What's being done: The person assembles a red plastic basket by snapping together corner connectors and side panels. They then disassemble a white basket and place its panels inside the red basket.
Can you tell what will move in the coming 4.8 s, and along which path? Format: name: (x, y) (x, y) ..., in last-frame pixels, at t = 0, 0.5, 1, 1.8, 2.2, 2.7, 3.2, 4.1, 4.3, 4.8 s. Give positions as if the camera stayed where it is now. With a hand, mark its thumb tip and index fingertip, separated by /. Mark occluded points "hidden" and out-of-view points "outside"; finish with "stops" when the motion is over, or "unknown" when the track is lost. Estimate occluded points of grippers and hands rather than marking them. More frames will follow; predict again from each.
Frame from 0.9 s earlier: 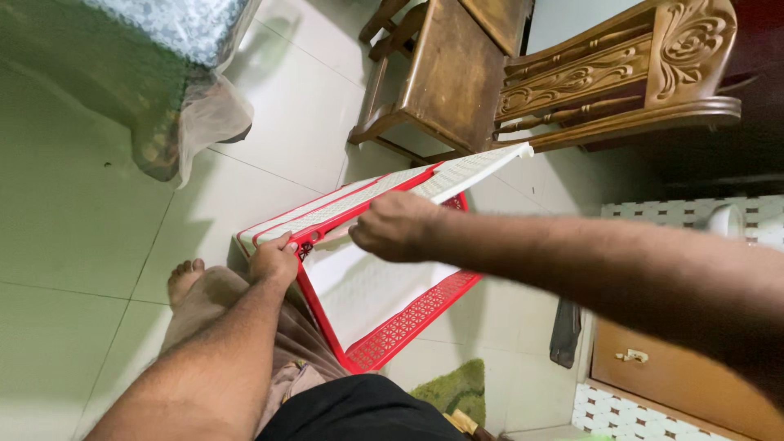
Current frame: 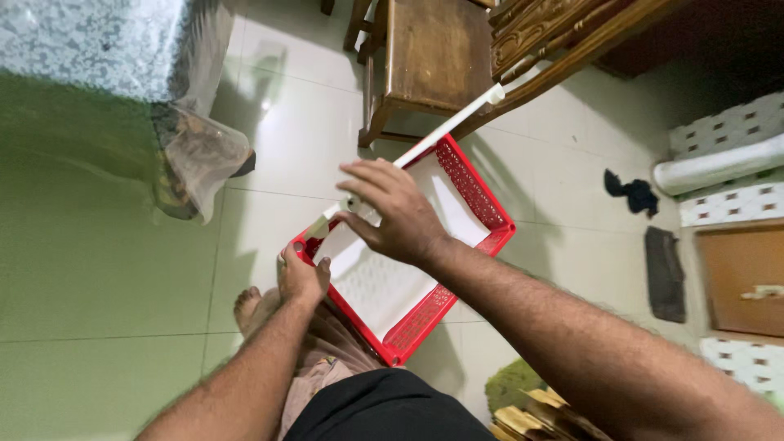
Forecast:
white lattice plastic panel: (402, 163) (382, 130) (382, 130) (382, 130) (382, 119) (362, 108) (377, 114) (387, 129) (401, 137) (364, 157)
red plastic basket rack with white liner: (398, 255) (385, 231) (387, 219) (387, 219) (387, 219) (387, 219) (398, 219) (410, 229) (412, 229) (416, 239)
left hand: (326, 258)/(289, 241) (375, 291)/(331, 295) (487, 222)/(436, 193) (548, 141)/(498, 125) (552, 75)/(544, 56) (522, 51)/(517, 42) (517, 62)/(516, 65) (513, 42)/(515, 38) (529, 54)/(532, 52) (533, 63)/(531, 54)
right hand: (342, 218)/(341, 187) (488, 262)/(492, 241) (554, 243)/(558, 219) (595, 159)/(590, 131) (542, 108)/(534, 95) (488, 100)/(478, 100) (467, 119)/(461, 100) (467, 124)/(455, 109) (472, 122)/(458, 109) (505, 91)/(485, 84)

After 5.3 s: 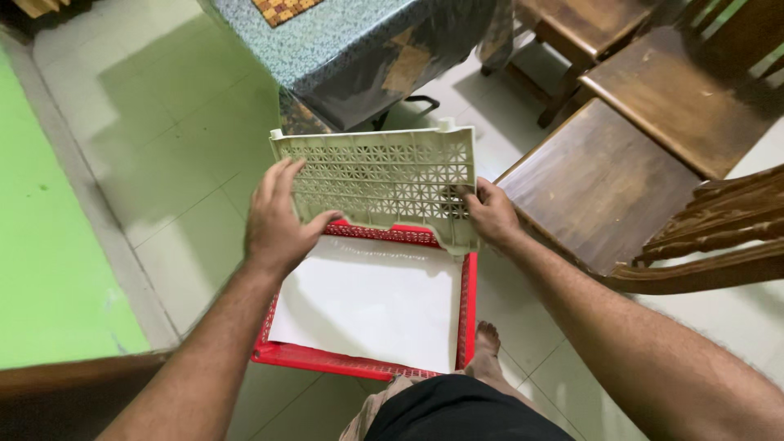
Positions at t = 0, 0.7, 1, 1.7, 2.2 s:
white lattice plastic panel: (376, 184) (331, 234) (295, 249) (143, 308) (80, 263)
left hand: (338, 216)/(298, 161) (173, 270)/(183, 256) (138, 313)/(145, 296) (0, 412)/(13, 388) outside
right hand: (458, 188)/(452, 187) (476, 218)/(467, 224) (440, 221)/(434, 227) (257, 247)/(265, 243) (186, 215)/(202, 212)

